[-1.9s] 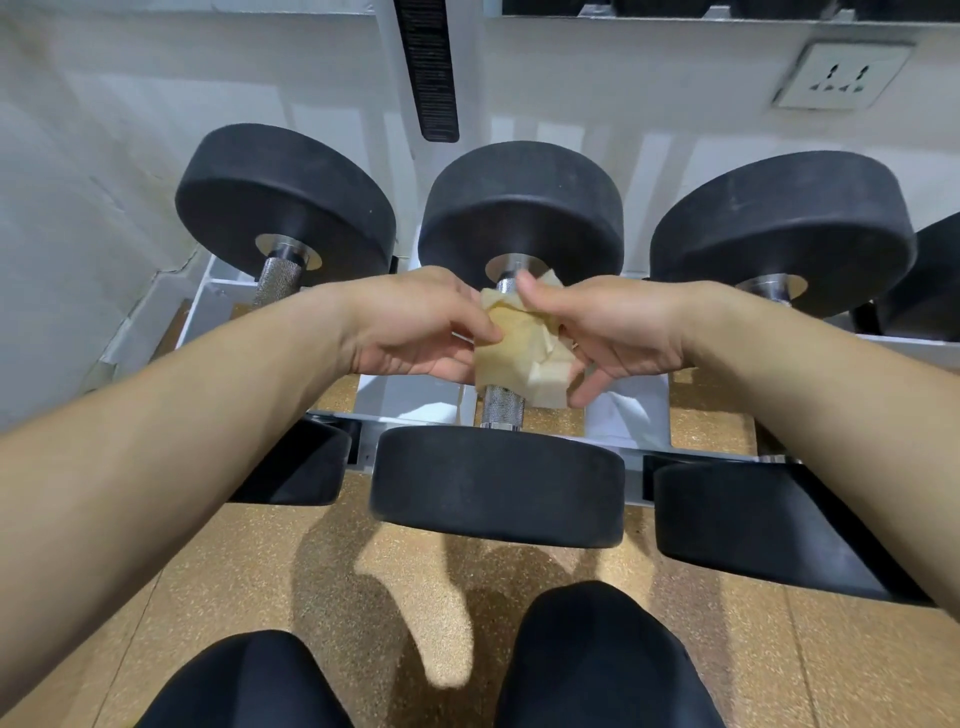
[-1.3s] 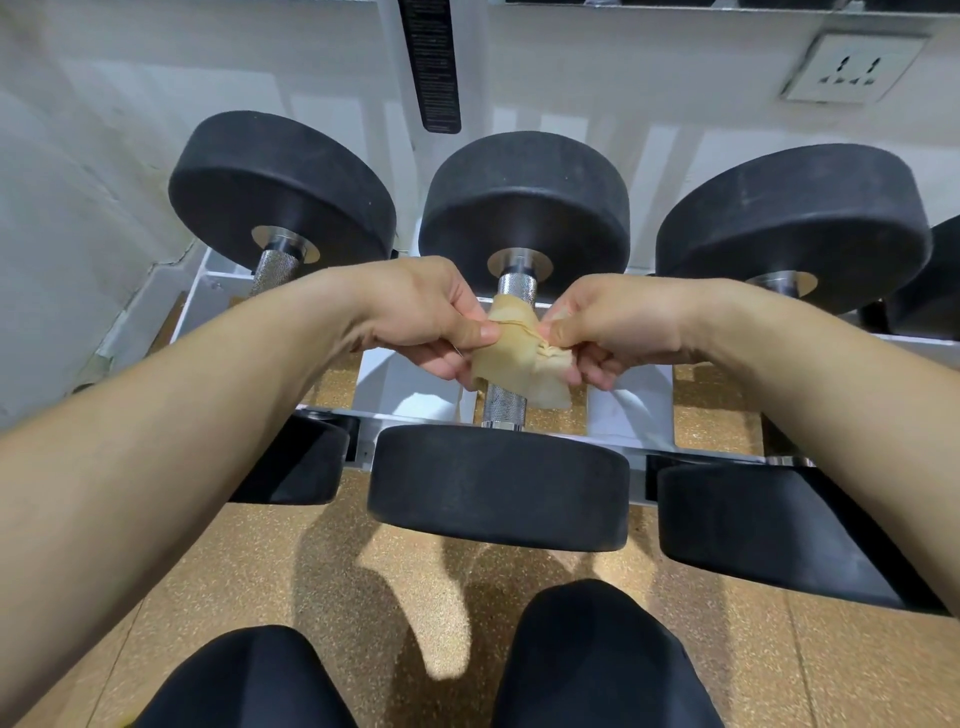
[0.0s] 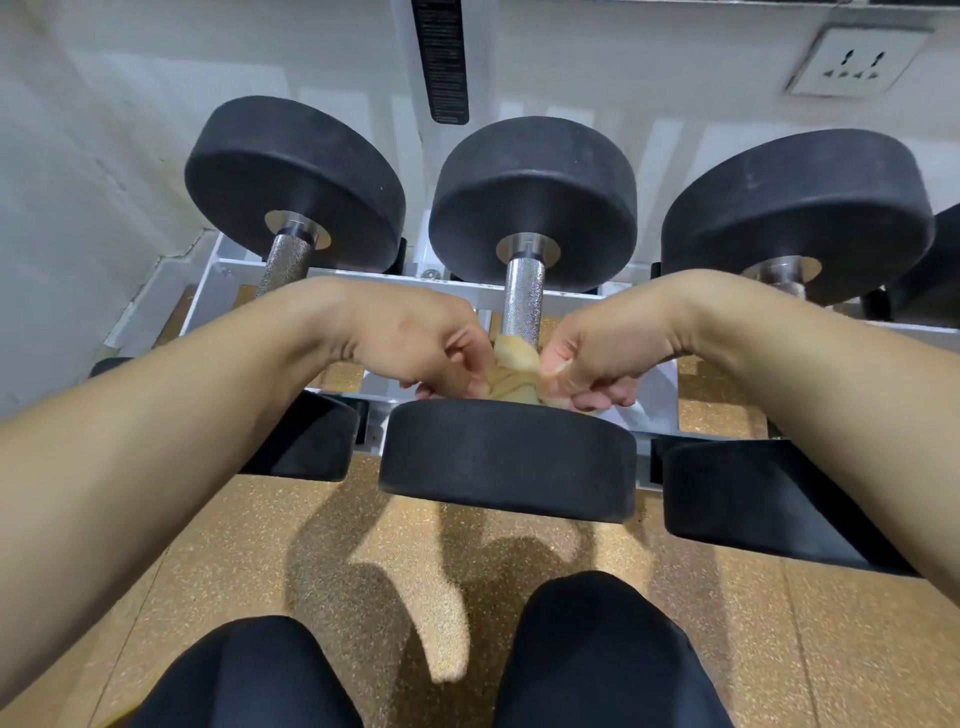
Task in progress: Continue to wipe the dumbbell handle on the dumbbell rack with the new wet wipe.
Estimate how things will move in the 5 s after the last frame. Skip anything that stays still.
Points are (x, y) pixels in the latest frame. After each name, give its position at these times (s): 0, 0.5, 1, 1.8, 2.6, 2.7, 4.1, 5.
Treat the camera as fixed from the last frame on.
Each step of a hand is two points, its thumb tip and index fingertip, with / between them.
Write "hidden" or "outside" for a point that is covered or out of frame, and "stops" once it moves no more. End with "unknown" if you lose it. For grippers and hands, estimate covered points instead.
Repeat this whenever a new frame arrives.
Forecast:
stained yellowish wet wipe: (514, 374) (518, 386) (519, 318) (516, 334) (677, 258) (698, 263) (899, 279) (858, 330)
left hand: (476, 390)/(461, 403) (468, 384)/(459, 399) (464, 304)/(465, 331) (491, 318)/(481, 315) (696, 215)/(689, 227) (741, 226)/(692, 251) (815, 241)/(800, 229) (926, 286)/(863, 270)
right hand: (554, 387)/(580, 409) (561, 394)/(596, 410) (562, 305)/(571, 324) (561, 344)/(582, 367) (902, 91)/(693, 210) (839, 176)/(719, 231) outside (957, 246)/outside

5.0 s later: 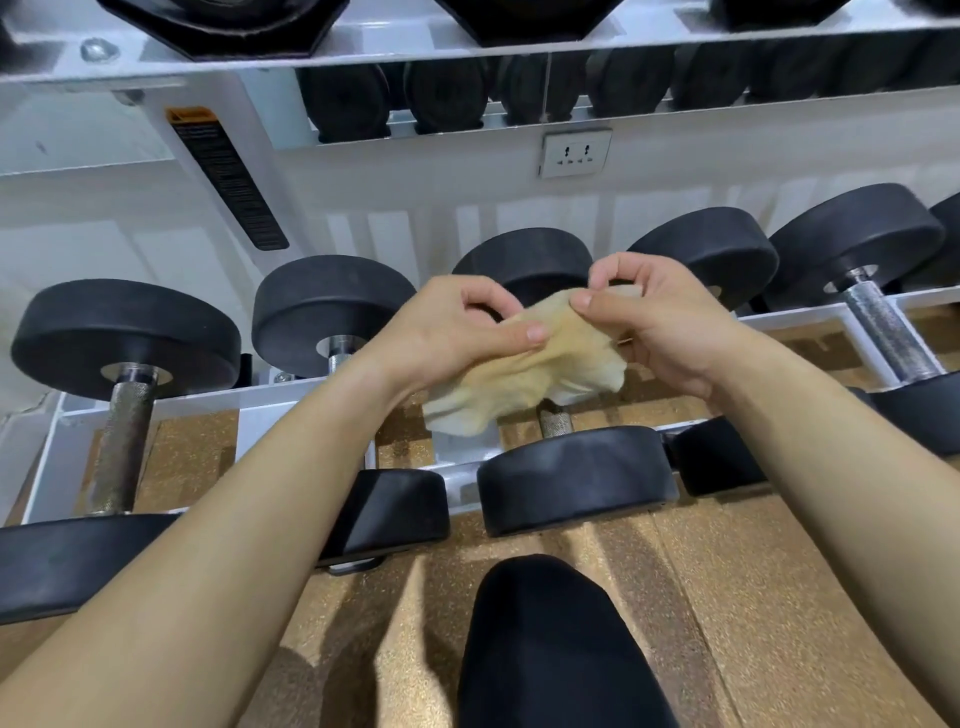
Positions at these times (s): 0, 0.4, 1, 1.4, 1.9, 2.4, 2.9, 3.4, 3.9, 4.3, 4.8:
stained yellowish wet wipe: (533, 365) (549, 370) (527, 379) (528, 377) (545, 413) (533, 375) (552, 414) (543, 371) (553, 415) (536, 381) (555, 416)
left hand: (545, 335)/(524, 328) (501, 354)/(487, 318) (471, 384)/(462, 360) (469, 368)/(458, 358) (456, 375)/(448, 371) (463, 372)/(456, 373) (466, 374)/(453, 375) (469, 372)/(453, 374) (464, 378)/(447, 388) (463, 397)/(451, 415) (466, 403)/(448, 428)
right hand: (572, 301)/(601, 298) (579, 316)/(591, 326) (561, 350)/(574, 369) (485, 349)/(493, 356) (509, 400)/(511, 415) (492, 345)/(499, 356) (511, 409)/(519, 404) (499, 349)/(523, 347) (517, 412)/(531, 399) (496, 351)/(502, 357) (519, 416)/(531, 410)

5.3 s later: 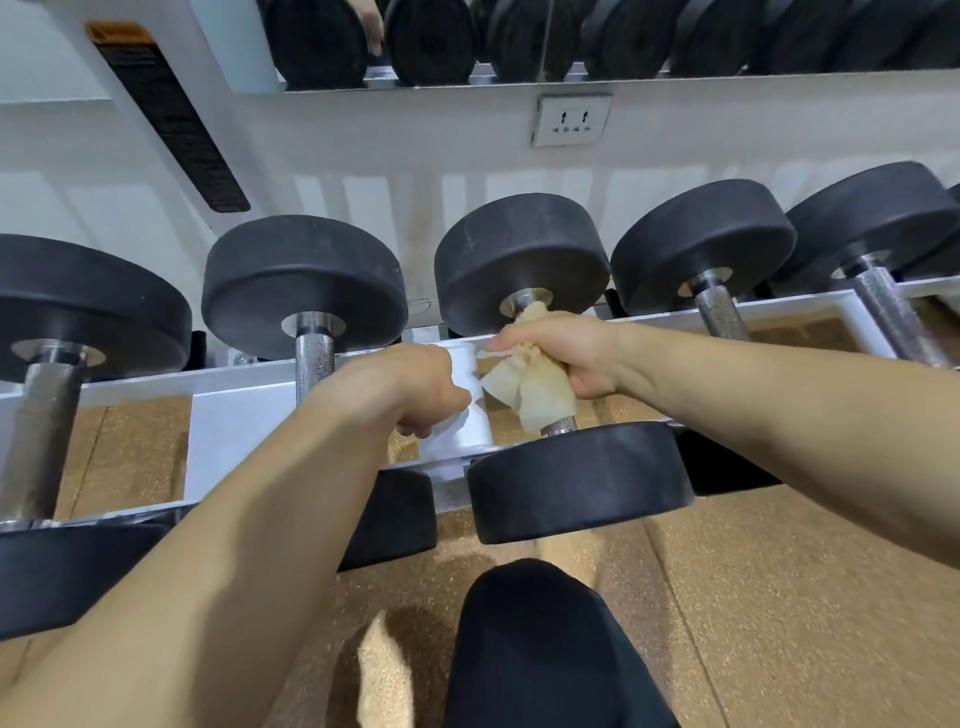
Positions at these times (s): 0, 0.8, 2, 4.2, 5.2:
stained yellowish wet wipe: (533, 378) (542, 388) (561, 387) (558, 397) (584, 412)
left hand: (453, 390)/(429, 423) (553, 385)/(529, 388) (601, 351)/(578, 360) (585, 371)/(608, 388) (566, 348)/(567, 350)
right hand: (488, 357)/(496, 356) (565, 381)/(561, 374) (583, 339)/(597, 350) (599, 372)/(599, 381) (608, 339)/(584, 355)

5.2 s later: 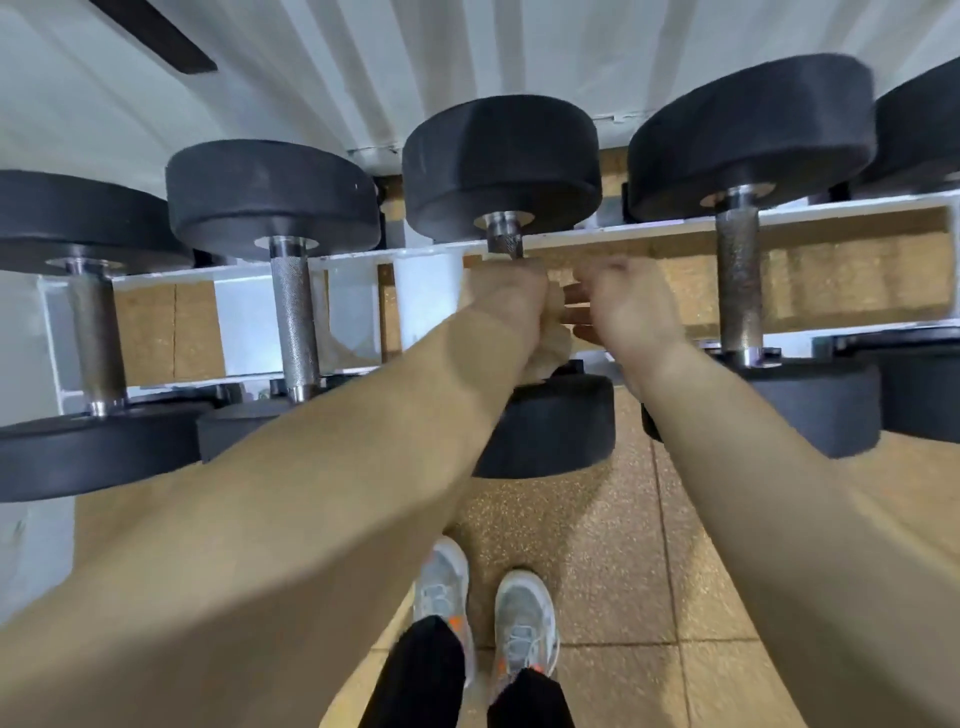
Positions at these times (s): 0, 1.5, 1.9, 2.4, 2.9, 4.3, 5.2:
stained yellowish wet wipe: (546, 348) (530, 311) (514, 300) (501, 330) (574, 350) (701, 267) hidden
left hand: (545, 274)/(539, 283) (547, 299)/(534, 307) (554, 235)/(536, 255) (513, 361)/(504, 345) (560, 351)/(569, 341) (711, 288)/(690, 277) (705, 267)/(679, 289)
right hand: (581, 278)/(558, 288) (601, 313)/(586, 307) (610, 302)/(588, 296) (592, 319)/(572, 308) (604, 336)/(586, 329) (682, 237)/(688, 244) (678, 304)/(697, 309)

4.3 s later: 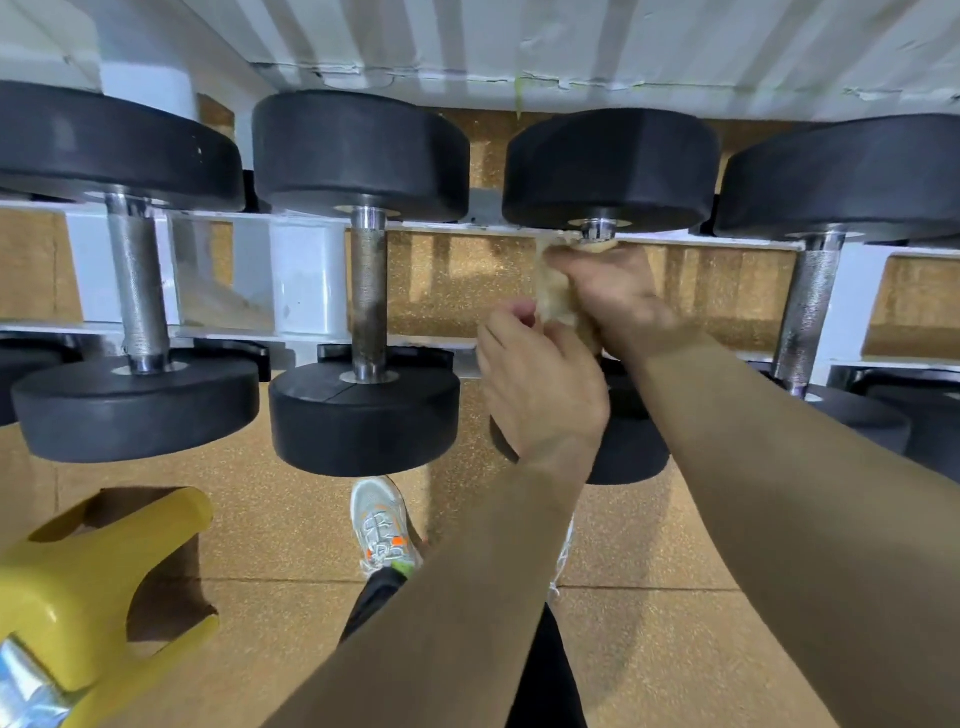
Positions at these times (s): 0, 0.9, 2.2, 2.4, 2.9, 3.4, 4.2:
stained yellowish wet wipe: (558, 288) hidden (593, 282) (584, 296) (580, 314) (578, 328) (567, 328)
left hand: (547, 318)/(532, 303) (539, 300)/(526, 311) (545, 301)/(530, 307) (547, 302)/(536, 311) (531, 310)/(533, 312) (513, 301)/(525, 304) (555, 297)/(538, 284)
right hand: (544, 255)/(551, 263) (534, 319)/(549, 328) (555, 234)/(573, 250) (544, 288)/(550, 292) (540, 324)/(540, 318) (538, 300)/(551, 306) (607, 334)/(615, 325)

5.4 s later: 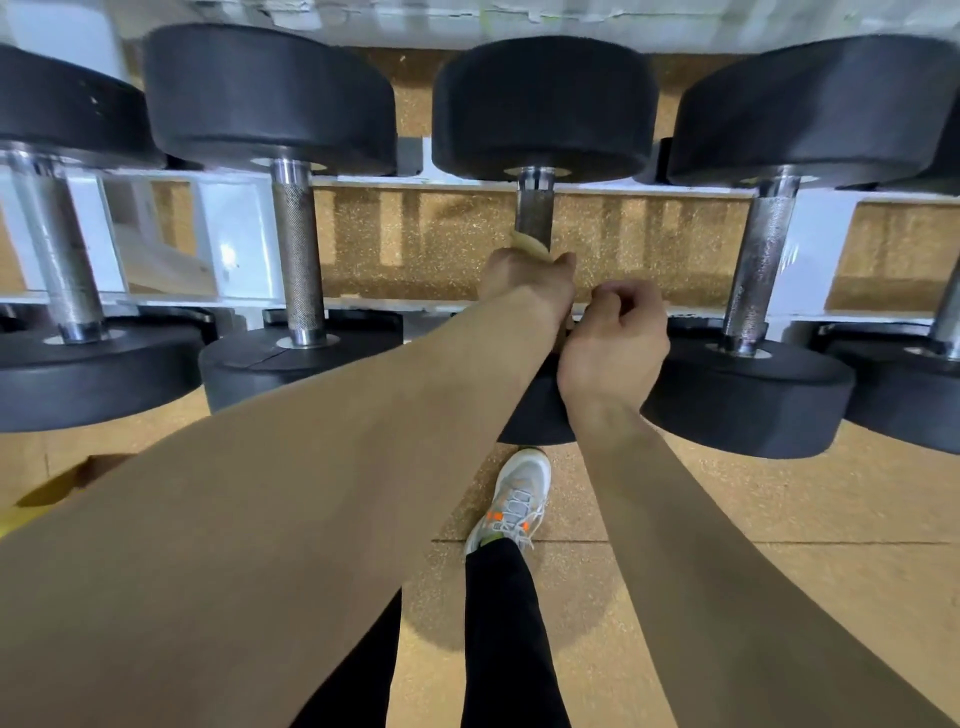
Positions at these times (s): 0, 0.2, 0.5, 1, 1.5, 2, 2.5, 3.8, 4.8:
stained yellowish wet wipe: (533, 258) (544, 299) (537, 260) (538, 298) (546, 260) (538, 272) (555, 258) (544, 231) (548, 241)
left hand: (579, 253)/(538, 271) (587, 252)/(564, 263) (589, 198)/(576, 222) (578, 285)/(550, 281) (590, 189)/(576, 207) (575, 310)/(557, 268) (582, 236)/(566, 246) (587, 195)/(578, 215) (588, 205)/(578, 221)

